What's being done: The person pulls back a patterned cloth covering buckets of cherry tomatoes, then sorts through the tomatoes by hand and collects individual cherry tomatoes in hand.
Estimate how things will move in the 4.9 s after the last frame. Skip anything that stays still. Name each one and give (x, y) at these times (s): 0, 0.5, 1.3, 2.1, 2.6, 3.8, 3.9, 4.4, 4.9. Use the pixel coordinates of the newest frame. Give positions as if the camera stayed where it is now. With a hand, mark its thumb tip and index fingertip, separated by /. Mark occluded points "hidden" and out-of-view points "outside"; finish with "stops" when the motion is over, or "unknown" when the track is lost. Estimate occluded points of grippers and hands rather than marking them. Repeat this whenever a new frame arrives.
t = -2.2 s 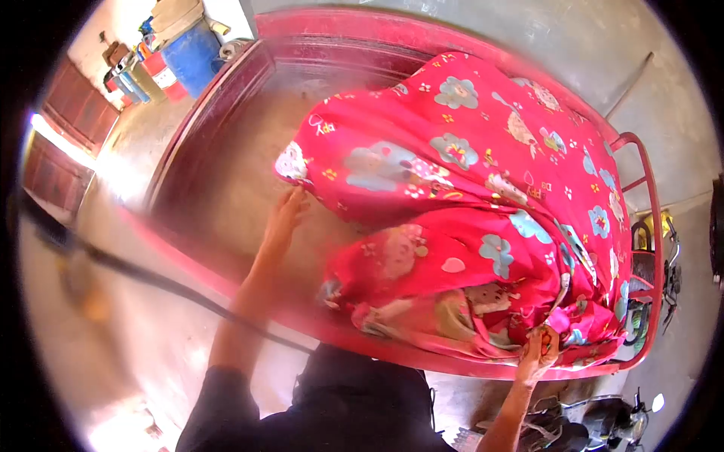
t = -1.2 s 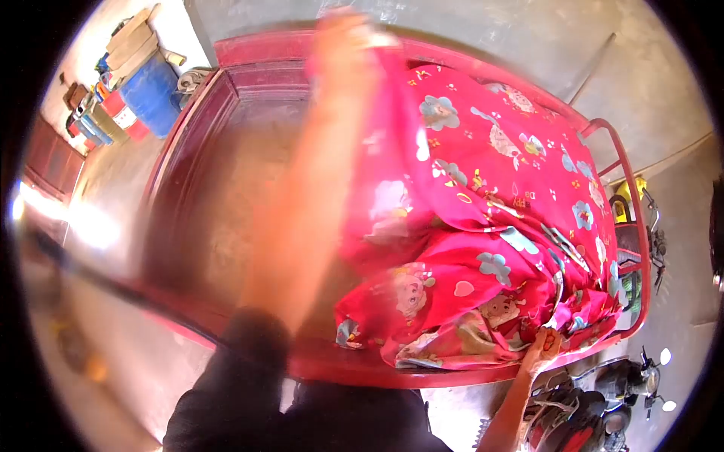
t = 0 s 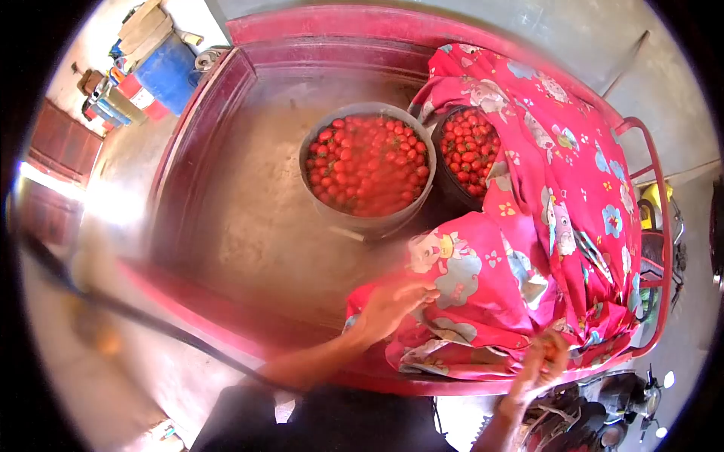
handful of cherry tomatoes: (547, 362) (317, 284) (315, 263) (298, 242) (295, 242) (302, 256) (299, 253) (300, 247) (303, 247)
left hand: (422, 292)/(433, 289) (327, 251)/(358, 257) (315, 237)/(328, 241) (294, 219)/(306, 219) (292, 219)/(303, 218) (303, 226)/(330, 235) (303, 225)/(328, 234) (301, 224)/(314, 234) (303, 225)/(314, 231)
right hand: (536, 342)/(550, 331) (309, 275)/(313, 256) (325, 228)/(332, 216) (347, 163)/(352, 147) (342, 199)/(339, 182) (316, 229)/(312, 216) (316, 222)/(315, 209) (330, 155)/(347, 140) (331, 166)/(343, 142)

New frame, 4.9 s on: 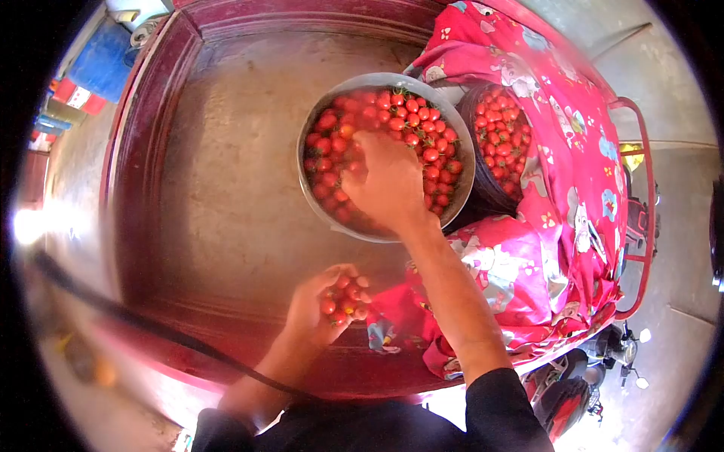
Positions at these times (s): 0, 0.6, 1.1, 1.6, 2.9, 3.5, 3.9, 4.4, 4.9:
right hand: (348, 171)/(362, 136) (392, 216)/(394, 201) (433, 156)/(440, 144) (408, 157)/(425, 143) (384, 155)/(414, 152) (348, 154)/(383, 145) (337, 164)/(358, 149) (387, 136)/(394, 123) (413, 134)/(403, 132)

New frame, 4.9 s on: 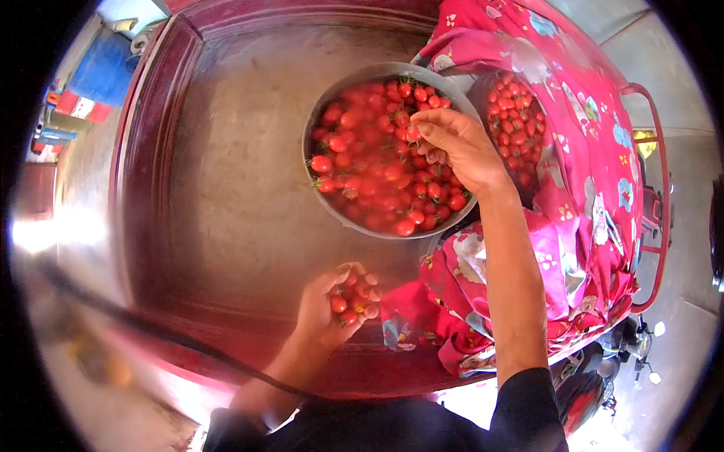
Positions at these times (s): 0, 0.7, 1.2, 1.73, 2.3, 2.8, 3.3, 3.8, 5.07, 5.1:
red cherry tomato: (414, 132) (425, 169) (438, 170) (470, 190) hidden hidden hidden hidden hidden hidden
red cherry tomato: hidden hidden hidden hidden hidden (401, 157) (377, 249) (369, 271) hidden hidden
left hand: (342, 269)/(357, 275) (345, 271)/(360, 277) (344, 271)/(360, 276) (343, 271)/(360, 276) (341, 272)/(359, 276) (344, 272)/(362, 275) (347, 273)/(370, 273) stops
right hand: (422, 125)/(412, 123) (434, 173)/(424, 157) (439, 179)/(430, 161) (466, 177)/(457, 180) (361, 162)/(363, 153) (406, 160)/(403, 151) (388, 255)/(389, 240) (382, 275)/(381, 263) (477, 178)/(491, 154) (480, 179)/(495, 155)

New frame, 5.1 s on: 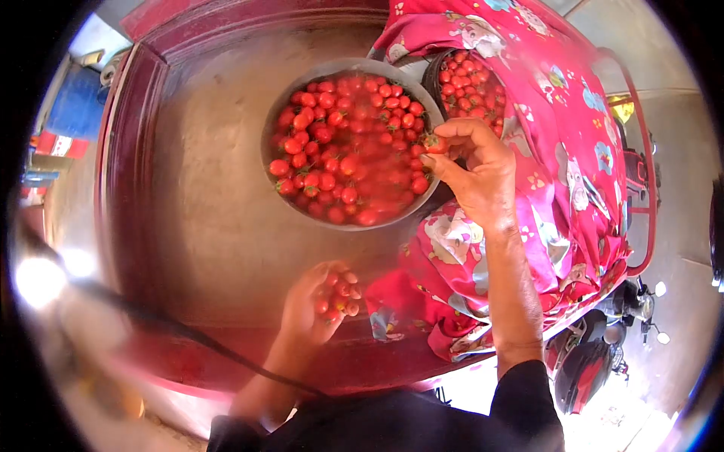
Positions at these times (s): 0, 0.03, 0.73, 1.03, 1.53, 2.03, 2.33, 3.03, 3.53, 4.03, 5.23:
handful of cherry tomatoes: (335, 296) (335, 295) (332, 297) (332, 295) (332, 296) (340, 309) (339, 311) (331, 301) (326, 300) stops
cherry tomato with green stem: (434, 144) (437, 143) (451, 168) hidden hidden hidden hidden hidden hidden hidden hidden
left hand: (319, 268)/(339, 271) (319, 269)/(339, 271) (318, 269)/(337, 273) (318, 269)/(337, 274) (318, 270)/(337, 271) (329, 274)/(358, 275) (332, 283)/(353, 285) (320, 276)/(343, 276) (312, 274)/(337, 274) stops
right hand: (428, 158)/(437, 131) (430, 158)/(441, 131) (451, 155)/(450, 148) (413, 149)/(419, 137) (387, 178)/(385, 167) (358, 280)/(353, 269) (360, 227)/(357, 214) (360, 191)/(357, 175) (332, 165)/(334, 158) (314, 177)/(309, 157) (313, 197)/(302, 177)

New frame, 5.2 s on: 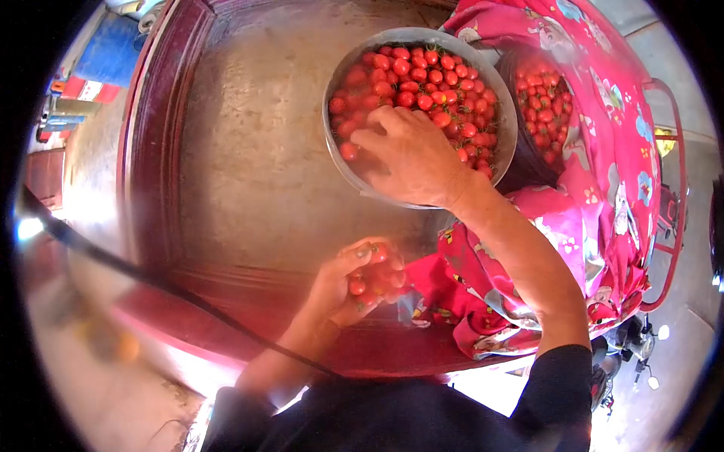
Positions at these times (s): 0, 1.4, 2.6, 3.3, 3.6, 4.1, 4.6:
left hand: (364, 250)/(387, 251) (354, 247)/(380, 247) stops
right hand: (376, 165)/(369, 141) (363, 120)/(379, 87) (383, 141)/(396, 129) (459, 138)/(461, 122) (471, 130)/(473, 115) (397, 122)/(403, 100) (390, 121)/(405, 101)

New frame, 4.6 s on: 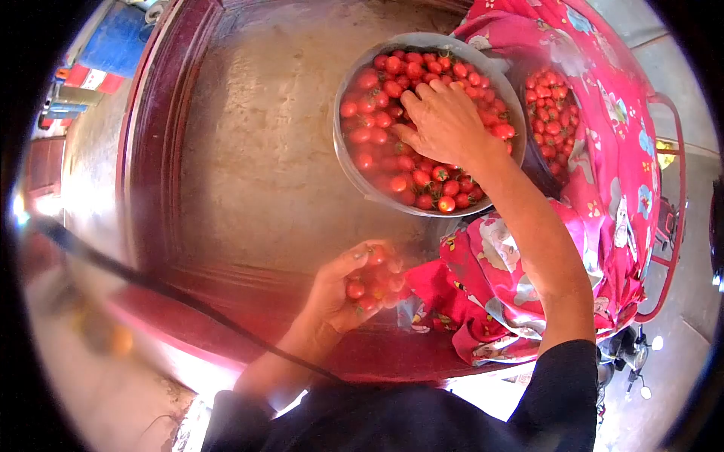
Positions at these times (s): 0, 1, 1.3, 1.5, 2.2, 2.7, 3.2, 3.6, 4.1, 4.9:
right hand: (400, 127)/(417, 107) (463, 132)/(460, 119) (486, 124)/(485, 110) (495, 126)/(496, 109) (495, 116)/(497, 93) (490, 103)/(492, 87) (410, 129)/(417, 97) (483, 175)/(498, 130) (461, 164)/(486, 120) (412, 166)/(413, 139)

